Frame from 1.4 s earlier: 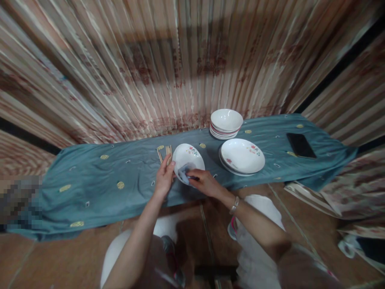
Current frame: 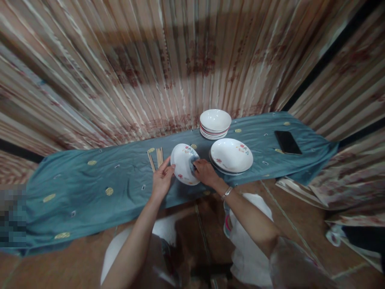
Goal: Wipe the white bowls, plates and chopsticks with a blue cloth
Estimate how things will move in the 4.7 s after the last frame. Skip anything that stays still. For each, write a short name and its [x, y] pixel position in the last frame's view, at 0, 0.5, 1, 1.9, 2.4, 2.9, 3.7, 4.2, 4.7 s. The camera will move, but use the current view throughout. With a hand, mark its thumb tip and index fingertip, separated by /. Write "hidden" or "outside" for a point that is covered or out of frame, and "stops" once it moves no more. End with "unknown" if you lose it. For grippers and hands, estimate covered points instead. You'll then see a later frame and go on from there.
white plate with flower pattern: [186, 164] [187, 163] [184, 167] [178, 168] stops
blue cloth: [194, 165] [180, 170] [188, 160] [168, 155] [181, 151] [190, 164] [183, 161] [171, 159] [166, 175]
left hand: [176, 165]/[172, 157] [176, 164]/[173, 157] [173, 170]/[170, 160] [168, 171]/[166, 161] [169, 175]/[167, 163] [167, 174]/[165, 163] [168, 174]/[165, 162] [168, 174]/[165, 162] [160, 173]/[163, 163]
right hand: [196, 169]/[193, 169] [184, 178]/[178, 172] [188, 167]/[184, 162] [174, 164]/[165, 154] [182, 152]/[179, 145] [191, 160]/[193, 158] [184, 162]/[182, 156] [172, 153]/[171, 156] [164, 173]/[162, 170]

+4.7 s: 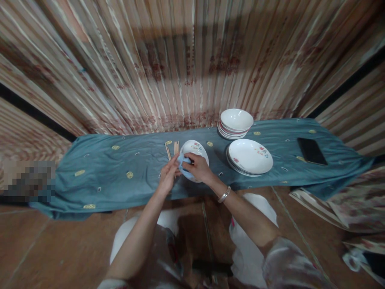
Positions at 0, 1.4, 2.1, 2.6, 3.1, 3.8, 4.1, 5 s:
blue cloth: [184, 165] [197, 155] [190, 160] [201, 166] [189, 157] [200, 151] [202, 162] [189, 172]
right hand: [183, 163]/[180, 161] [199, 158]/[195, 149] [191, 174]/[181, 164] [200, 177]/[193, 167] [190, 172]/[181, 160] [197, 162]/[193, 151] [201, 168]/[197, 159] [190, 172]/[182, 164]

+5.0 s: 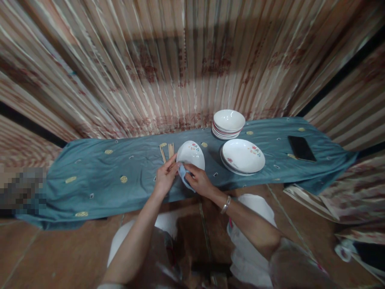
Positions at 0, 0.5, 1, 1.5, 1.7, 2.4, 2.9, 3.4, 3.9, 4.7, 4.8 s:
blue cloth: [184, 174] [181, 160] [186, 151] [194, 159] [194, 163] [185, 163] [189, 155] [195, 158] [198, 170] [186, 176] [185, 174]
right hand: [185, 174]/[177, 166] [182, 165]/[180, 149] [187, 159]/[186, 144] [193, 165]/[191, 152] [194, 171]/[192, 157] [187, 172]/[180, 156] [189, 162]/[186, 149] [196, 165]/[192, 153] [199, 176]/[196, 172] [187, 175]/[181, 175] [187, 173]/[178, 167]

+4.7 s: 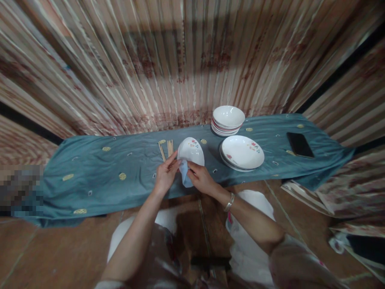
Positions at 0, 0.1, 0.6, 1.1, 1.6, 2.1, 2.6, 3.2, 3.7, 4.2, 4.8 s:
blue cloth: [185, 173] [184, 171] [182, 154] [191, 148] [199, 159] [197, 172] [188, 180] [191, 167] [200, 164] [204, 151] [189, 147]
left hand: [182, 162]/[180, 152] [182, 161]/[179, 152] [183, 162]/[178, 152] [183, 163]/[178, 153] [183, 163]/[179, 152] [184, 162]/[180, 151] [184, 161]/[180, 151] [182, 160]/[174, 149] [190, 163]/[192, 156] [191, 160]/[191, 161] [184, 153]/[182, 155]
right hand: [187, 172]/[180, 171] [186, 170]/[178, 163] [183, 162]/[184, 142] [193, 156]/[191, 141] [200, 165]/[195, 153] [196, 176]/[192, 176] [189, 183]/[182, 172] [193, 169]/[184, 160] [199, 165]/[190, 160] [203, 152]/[198, 144] [186, 162]/[179, 148]

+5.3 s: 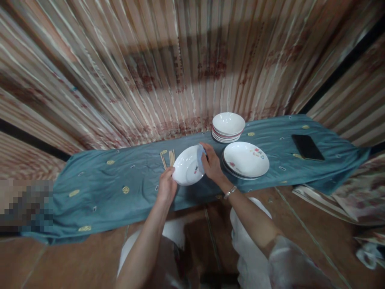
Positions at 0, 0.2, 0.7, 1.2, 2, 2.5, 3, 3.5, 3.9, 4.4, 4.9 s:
blue cloth: [201, 157] [201, 159] [204, 160] [205, 155] [182, 156] [187, 151] [196, 160] [196, 168] [189, 171] [191, 160] [193, 175]
left hand: [175, 168]/[175, 169] [172, 169]/[174, 169] [170, 165]/[174, 163] [178, 171]/[176, 167] [178, 167]/[177, 166] [177, 164]/[177, 165] [172, 164]/[175, 160] stops
right hand: [202, 154]/[199, 144] [203, 155]/[200, 147] [204, 154]/[199, 153] [205, 148]/[201, 147] [179, 169]/[173, 158] [183, 163]/[178, 151] [197, 158]/[196, 147] [195, 174]/[196, 159] [186, 183]/[183, 167] [188, 170]/[187, 155] [194, 181]/[189, 168]

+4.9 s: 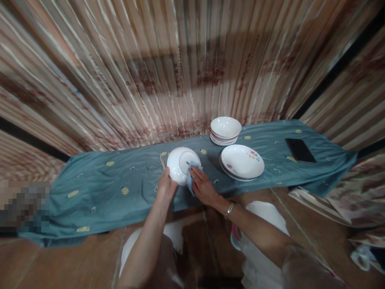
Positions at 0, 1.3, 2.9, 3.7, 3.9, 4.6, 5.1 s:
white plate with flower pattern: [183, 166] [185, 165] [187, 165] [192, 165] [191, 166] [185, 168] [184, 166]
blue cloth: [192, 177] [195, 165] [184, 178] [200, 155] [202, 157] [200, 163] [202, 171]
left hand: [169, 166]/[173, 161] [173, 165]/[175, 165] [176, 164]/[175, 165] [186, 168]/[186, 171] [184, 168]/[184, 171] [174, 166]/[176, 171] [172, 165]/[174, 166]
right hand: [193, 183]/[188, 170] [198, 164]/[196, 153] [185, 182]/[181, 167] [199, 146]/[195, 147] [201, 151]/[199, 157] [198, 157]/[195, 162] [204, 165]/[201, 160]

